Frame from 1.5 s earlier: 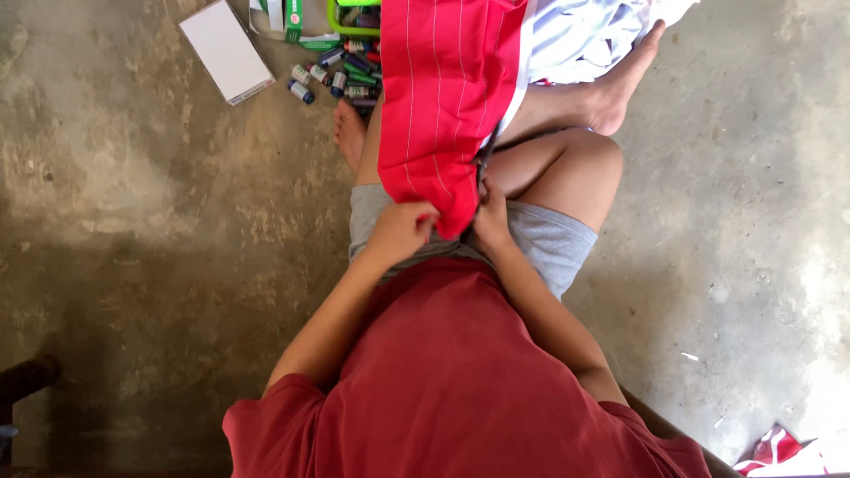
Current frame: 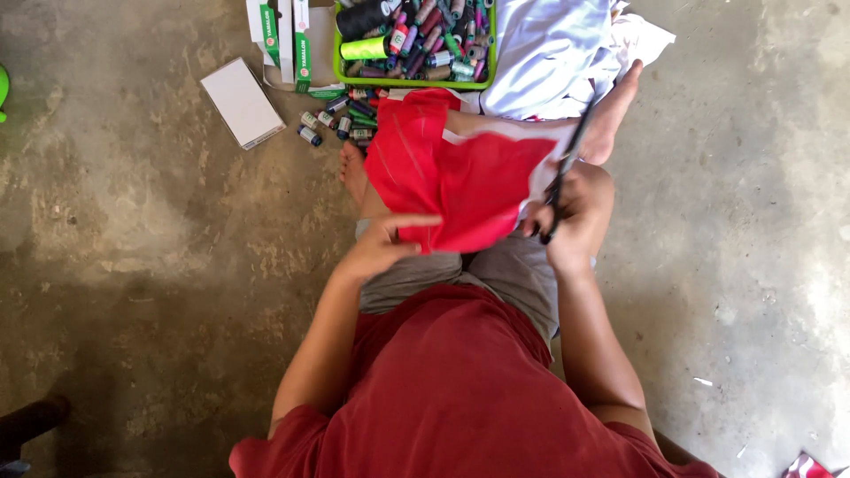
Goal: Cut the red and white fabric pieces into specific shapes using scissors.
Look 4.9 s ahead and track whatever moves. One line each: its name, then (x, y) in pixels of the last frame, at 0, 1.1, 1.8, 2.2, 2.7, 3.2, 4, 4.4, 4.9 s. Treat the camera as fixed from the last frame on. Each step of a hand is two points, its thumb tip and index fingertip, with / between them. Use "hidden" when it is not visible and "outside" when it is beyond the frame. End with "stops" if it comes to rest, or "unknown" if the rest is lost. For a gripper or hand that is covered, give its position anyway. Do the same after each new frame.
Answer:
red and white striped fabric: (454, 173) (422, 159) (439, 159) (442, 159) (449, 166) (446, 174) stops
black scissors: (562, 179) (546, 204) (497, 262) (503, 264) (489, 269) stops
left hand: (422, 242)/(437, 209) (429, 149)/(436, 132) (465, 190)/(468, 126) (467, 193)/(472, 121) (473, 212)/(481, 133) (471, 220)/(479, 139) (470, 224)/(476, 146) stops
right hand: (531, 203)/(544, 169) (525, 244)/(549, 194) (515, 314)/(496, 249) (531, 313)/(499, 249) (485, 315)/(488, 247) (484, 319)/(488, 248) (479, 318)/(486, 252) (475, 316)/(484, 253) (472, 315)/(483, 253)

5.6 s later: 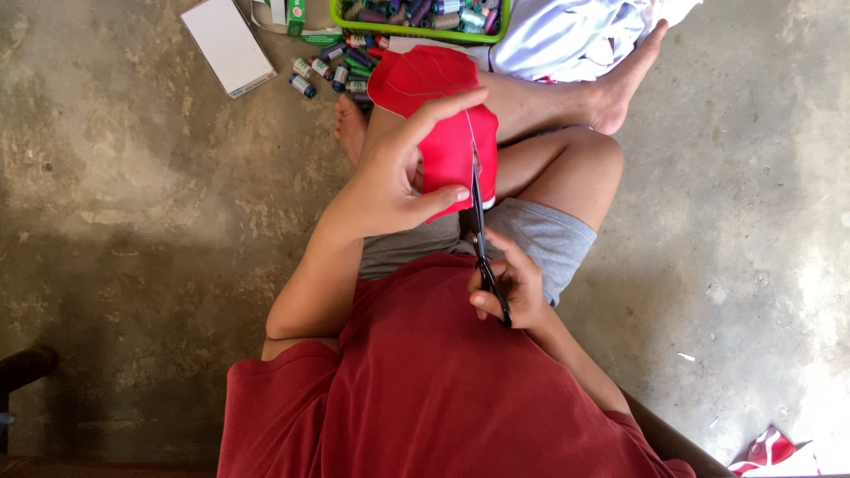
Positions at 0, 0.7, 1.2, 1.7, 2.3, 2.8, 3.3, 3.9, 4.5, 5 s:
red and white striped fabric: (445, 133) (434, 109) (432, 110) (434, 112) (435, 113) (435, 116) (435, 117) (436, 118) (436, 143) (430, 131)
black scissors: (481, 244) (484, 246) (483, 245) (483, 249) (484, 251) (483, 247) (483, 246) (482, 247) (481, 245) (488, 152)
left hand: (471, 189)/(481, 99) (465, 216)/(485, 116) (460, 222)/(482, 115) (463, 226)/(479, 116) (461, 230)/(480, 123) (462, 229)/(480, 126) (464, 229)/(481, 127) (463, 230)/(481, 128) (451, 205)/(462, 103) (441, 202)/(455, 202)
right hand: (473, 298)/(485, 229) (479, 293)/(487, 224) (471, 294)/(490, 226) (470, 299)/(489, 229) (471, 300)/(488, 228) (469, 293)/(488, 226) (467, 291)/(489, 227) (467, 289)/(488, 228) (460, 285)/(475, 227) (459, 197)/(472, 178)

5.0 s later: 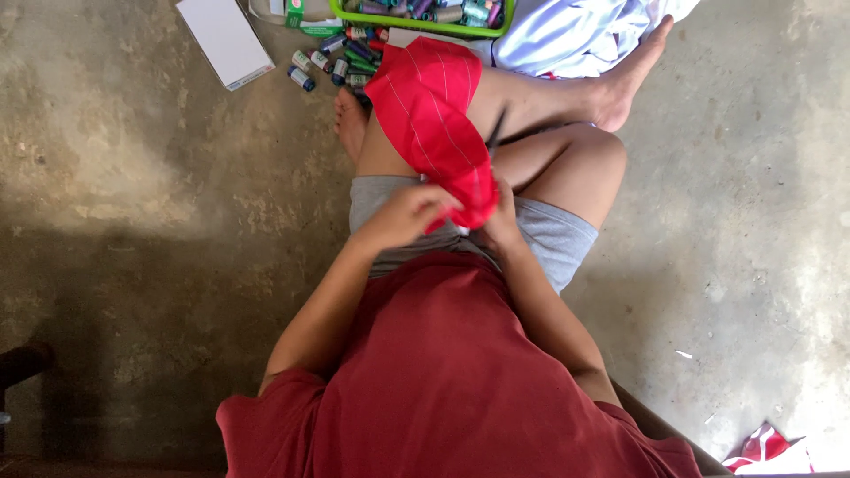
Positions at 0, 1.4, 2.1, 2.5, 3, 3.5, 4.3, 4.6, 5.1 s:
red and white striped fabric: (433, 126) (404, 104) (414, 107) (443, 122) (431, 95) (425, 100) (437, 114) (436, 119) (435, 123)
black scissors: (491, 149) (556, 146) (484, 234) (492, 242) (504, 250) (501, 249) stops
left hand: (444, 200)/(458, 199) (408, 150)/(412, 121) (436, 126)/(440, 57) (477, 160)/(482, 70) (478, 179)/(498, 96) (476, 179)/(495, 97) (501, 213)/(506, 113) (499, 215)/(506, 121) (495, 217)/(506, 127)
right hand: (462, 194)/(475, 175) (516, 176)/(542, 143) (484, 281)/(478, 223) (490, 299)/(479, 232) (502, 307)/(489, 242) (499, 303)/(486, 240) (478, 302)/(497, 230) (476, 303)/(494, 231) (469, 296)/(493, 231)

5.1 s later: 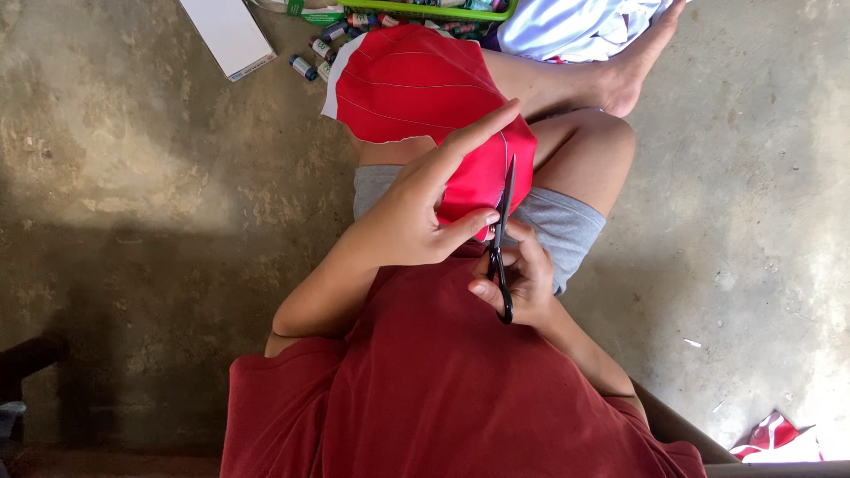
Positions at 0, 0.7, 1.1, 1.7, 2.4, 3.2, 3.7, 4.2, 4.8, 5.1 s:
red and white striped fabric: (436, 109) (434, 111) (434, 111) (435, 112) (417, 110) (423, 111) (415, 109) outside (445, 67) (432, 32)
black scissors: (499, 239) (498, 242) (498, 240) (498, 242) (476, 237) (500, 170) (486, 141) outside (540, 152) (547, 177)
left hand: (498, 205)/(508, 111) (496, 213)/(503, 115) (497, 216)/(500, 116) (495, 216)/(502, 119) (388, 160)/(387, 148) (434, 167)/(440, 154) (454, 186)/(465, 174) (519, 57)/outside (442, 161)/(458, 141) (462, 113)/(477, 49)
right hand: (473, 286)/(497, 220) (469, 286)/(497, 223) (469, 284)/(496, 224) (470, 285)/(495, 227) (482, 265)/(473, 235) (471, 189)/(495, 159) (487, 173)/(479, 162) (770, 33)/outside (514, 186)/(535, 148) (517, 225)/(534, 161)

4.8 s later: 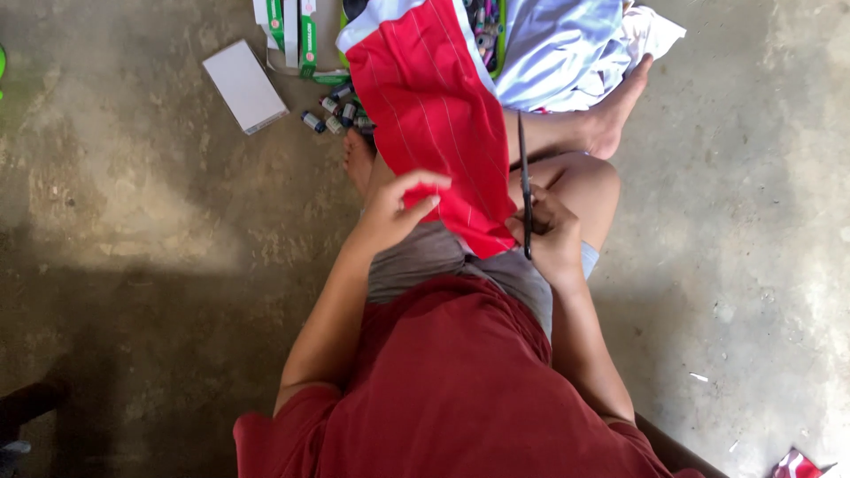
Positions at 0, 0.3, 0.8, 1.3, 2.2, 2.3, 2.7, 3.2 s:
red and white striped fabric: (438, 122) (426, 95) (437, 87) (435, 94) (451, 120) (451, 118) (452, 124) (453, 129)
black scissors: (526, 193) (532, 213) (502, 247) (498, 251) (492, 251) (492, 252) (491, 257) (489, 259)
left hand: (438, 201)/(451, 183) (454, 159)/(463, 108) (458, 153)/(483, 90) (462, 161)/(482, 98) (486, 194)/(494, 127) (486, 194)/(495, 128) (486, 201)/(496, 135) (487, 208)/(497, 137)
right hand: (505, 223)/(522, 188) (507, 256)/(520, 199) (504, 283)/(484, 243) (498, 288)/(481, 244) (477, 302)/(480, 242) (476, 303)/(481, 242) (472, 304)/(485, 246) (468, 303)/(485, 248)

